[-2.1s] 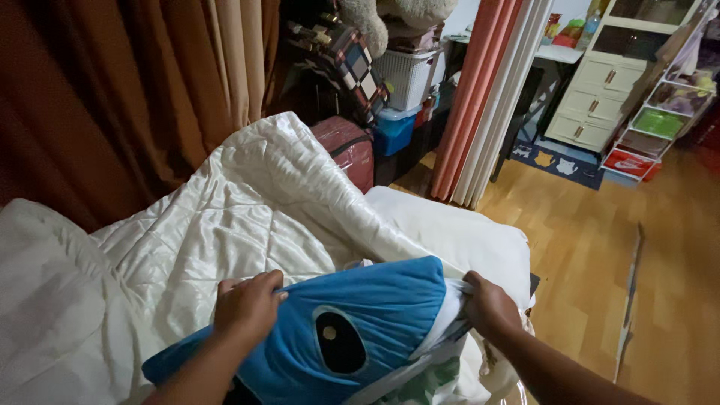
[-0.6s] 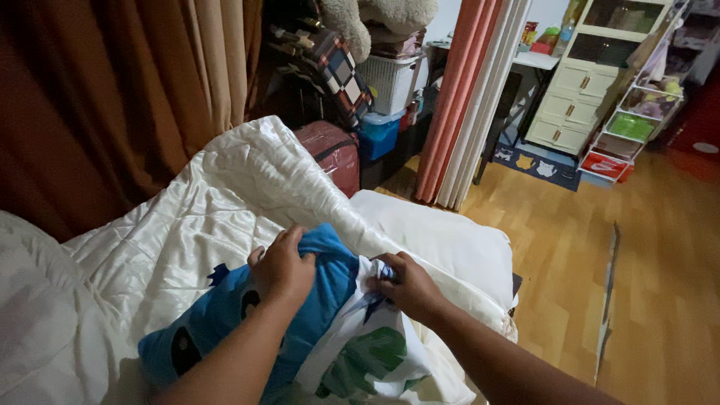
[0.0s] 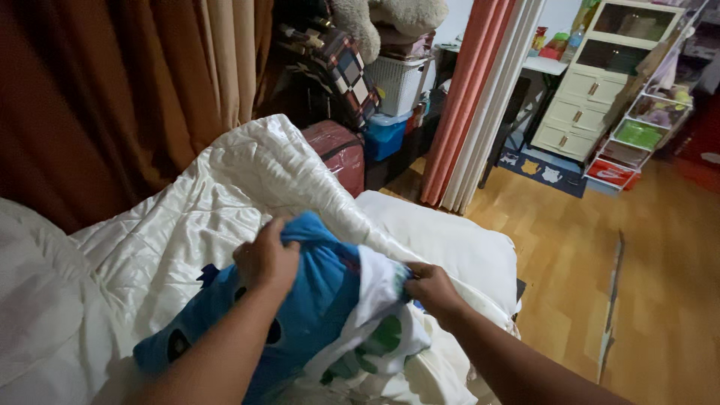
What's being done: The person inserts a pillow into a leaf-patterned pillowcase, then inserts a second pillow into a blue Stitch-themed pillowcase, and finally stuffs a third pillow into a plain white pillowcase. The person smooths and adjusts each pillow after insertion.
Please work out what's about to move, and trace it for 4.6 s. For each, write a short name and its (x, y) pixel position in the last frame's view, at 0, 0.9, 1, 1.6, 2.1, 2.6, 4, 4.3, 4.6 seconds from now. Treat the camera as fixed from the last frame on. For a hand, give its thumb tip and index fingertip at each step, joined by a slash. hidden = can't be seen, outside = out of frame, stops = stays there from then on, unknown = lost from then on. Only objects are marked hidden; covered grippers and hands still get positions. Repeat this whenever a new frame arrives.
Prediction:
blue Stitch pillow: (281, 326) (248, 307) (245, 305) (275, 215) (357, 235) (453, 203) (443, 220) stops
leaf-patterned pillowcase: (377, 332) (398, 304) (388, 309) (351, 310) (351, 310) (351, 310) (351, 307) (338, 320) (362, 291)
left hand: (294, 239)/(280, 220) (195, 197)/(171, 193) (191, 190)/(168, 190) (185, 27)/(153, 32) (222, 106)/(187, 112) (344, 161)/(334, 166) (362, 268)/(340, 258) (338, 320)/(333, 316) (349, 265)/(356, 269)
right hand: (413, 294)/(397, 275) (416, 250)/(408, 244) (405, 257)/(410, 236) (353, 261)/(372, 241) (425, 227)/(425, 230) (498, 172)/(500, 171) (424, 279)/(418, 264) (399, 308)/(393, 294) (384, 283)/(382, 284)

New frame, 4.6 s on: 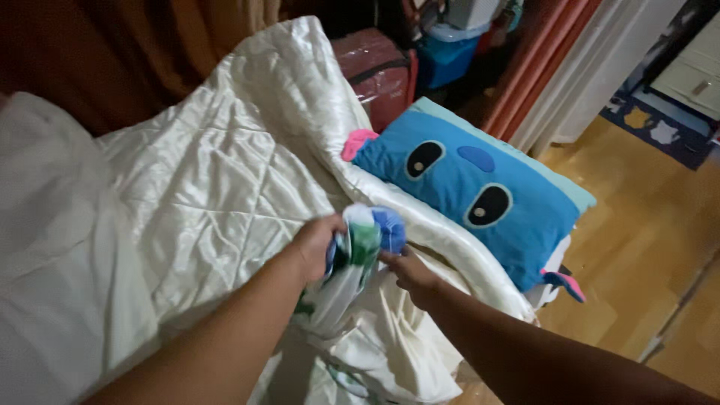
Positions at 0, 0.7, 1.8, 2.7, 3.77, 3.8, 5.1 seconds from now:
leaf-patterned pillowcase: (354, 256) (310, 273) (352, 216) (361, 286) stops
left hand: (343, 226)/(352, 231) (300, 213)/(325, 223) (255, 219)/(248, 215) outside/(190, 345) outside outside unknown
right hand: (382, 252)/(383, 249) (330, 246)/(340, 212) (486, 202)/(485, 212) outside/(428, 339) outside outside outside

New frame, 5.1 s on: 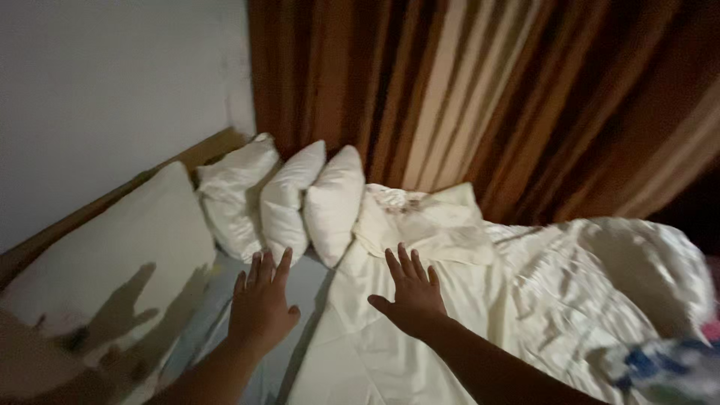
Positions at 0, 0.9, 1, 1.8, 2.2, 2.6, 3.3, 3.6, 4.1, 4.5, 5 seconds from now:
white pillow with navy stripe: hidden hidden hidden hidden (158, 291) (259, 259) (422, 244) (513, 230) (667, 190) outside outside
plain cream-white pillowcase: (118, 276) (118, 276) (118, 276) (97, 286) (125, 264) (201, 247) (376, 304) (444, 303) (555, 313) (685, 379) outside
left hand: (295, 309)/(286, 250) (154, 282)/(112, 254) (141, 282)/(96, 263) (155, 236)/(129, 237) (176, 197)/(162, 201) (253, 179)/(251, 188) (411, 213)/(402, 200) (503, 172)/(493, 159) (665, 104)/(661, 100) outside outside
right hand: (370, 302)/(391, 251) (221, 288)/(229, 240) (206, 292)/(213, 245) (206, 305)/(214, 262) (210, 285)/(223, 240) (272, 236)/(278, 225) (445, 209)/(436, 197) (552, 208)/(533, 206) outside outside outside

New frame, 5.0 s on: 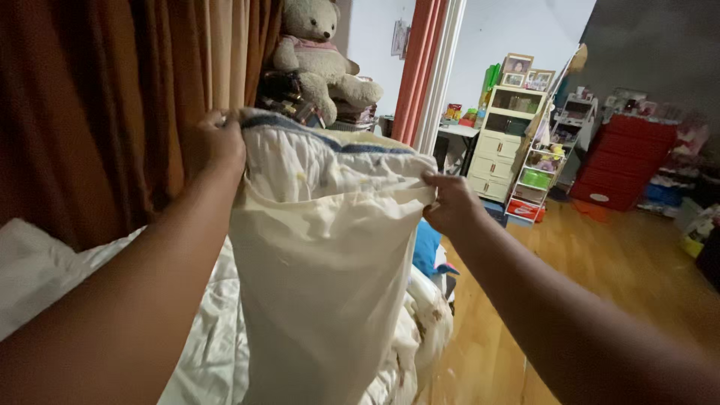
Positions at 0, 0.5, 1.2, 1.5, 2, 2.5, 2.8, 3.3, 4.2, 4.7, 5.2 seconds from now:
white pillow with navy stripe: (332, 163) (385, 149) (346, 163) (352, 154) (353, 170) (318, 149) (316, 148) (334, 181) (319, 179) (310, 169) (249, 208)
plain cream-white pillowcase: (324, 292) (342, 248) (331, 266) (336, 238) (338, 242) (340, 236) (340, 235) (338, 260) (332, 263) (323, 279) (322, 276)
left hand: (237, 104)/(238, 110) (388, 156)/(363, 143) (340, 115)/(335, 118) (361, 118)/(358, 121) (272, 158)/(268, 174) (288, 131)/(291, 155) (279, 153)/(278, 170) (252, 287)/(244, 292) (300, 200)/(290, 169) (307, 185)/(282, 138) (332, 188)/(323, 179)
right hand: (428, 171)/(417, 171) (399, 161)/(387, 154) (409, 246)/(403, 245) (369, 167)/(377, 146) (371, 140)/(368, 130) (312, 152)/(323, 137) (321, 134)/(321, 128) (358, 120)/(358, 119) (395, 191)/(404, 189) (358, 206)/(357, 211) (348, 210)/(345, 213)

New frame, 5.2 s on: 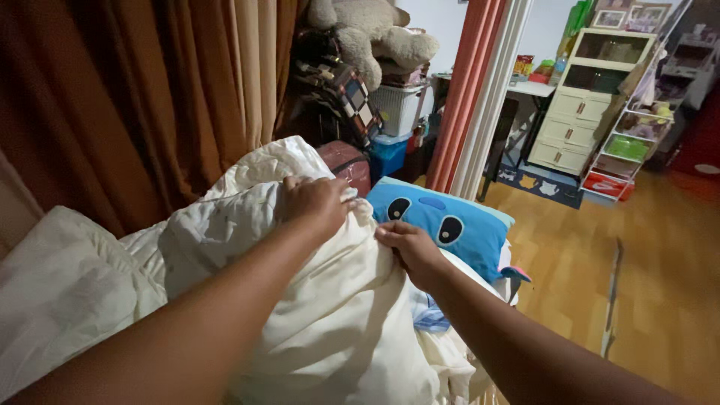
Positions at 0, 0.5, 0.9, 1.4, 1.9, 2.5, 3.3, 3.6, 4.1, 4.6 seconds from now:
white pillow with navy stripe: (242, 231) (313, 259) (301, 242) (276, 273) (202, 209) (220, 331) (257, 366) (244, 378) (247, 382) (265, 387)
plain cream-white pillowcase: (338, 321) (342, 364) (342, 355) (326, 371) (337, 335) (380, 334) (391, 354) (389, 368) (390, 374) (435, 382)
left hand: (356, 203)/(345, 188) (311, 146)/(297, 148) (350, 128)/(335, 135) (234, 134)/(223, 126) (327, 232)/(325, 200) (322, 255)/(317, 248) (288, 301)/(277, 280) (326, 340)/(308, 296) (303, 327)/(314, 315) (352, 396)/(357, 370)
right hand: (379, 230)/(375, 232) (438, 306)/(436, 313) (402, 219)/(417, 218) (375, 297)/(369, 290) (357, 221)/(347, 223) (346, 269)/(333, 254) (368, 300)/(368, 286) (370, 314)/(362, 297) (350, 302)/(365, 287) (352, 313)/(358, 308)

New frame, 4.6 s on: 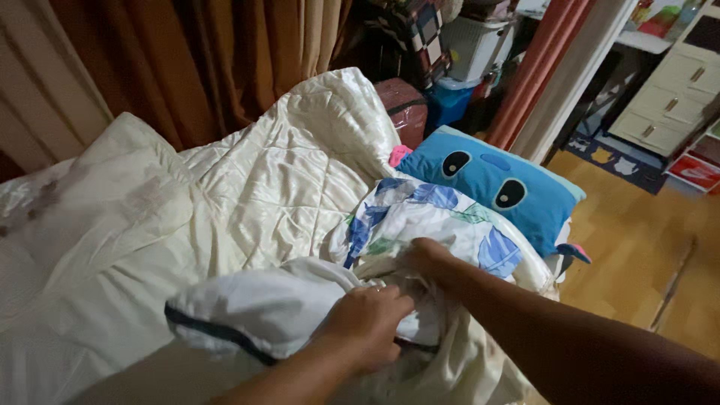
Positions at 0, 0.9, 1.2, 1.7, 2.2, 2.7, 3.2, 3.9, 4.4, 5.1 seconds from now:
white pillow with navy stripe: (309, 315) (414, 236) (411, 257) (401, 270) (407, 279) (411, 279) (407, 274) (377, 277) (370, 247) (362, 241)
plain cream-white pillowcase: (472, 343) (548, 216) (515, 242) (508, 270) (509, 262) (514, 267) (519, 287) (467, 227) (463, 222) (471, 205)
left hand: (393, 341)/(401, 318) (459, 169)/(431, 155) (462, 240)/(456, 216) (419, 271)/(400, 260) (423, 237)/(417, 233) (431, 236)/(427, 230) (395, 230)/(387, 227) (389, 191)/(371, 180) (434, 264)/(421, 225) (408, 236)/(412, 222)
right hand: (396, 260)/(402, 256) (517, 138)/(526, 148) (462, 224)/(485, 194) (471, 207)/(472, 209) (453, 219)/(457, 211) (448, 228)/(448, 228) (493, 224)/(491, 219) (438, 211)/(445, 197) (447, 301)/(467, 273) (470, 244)/(480, 236)

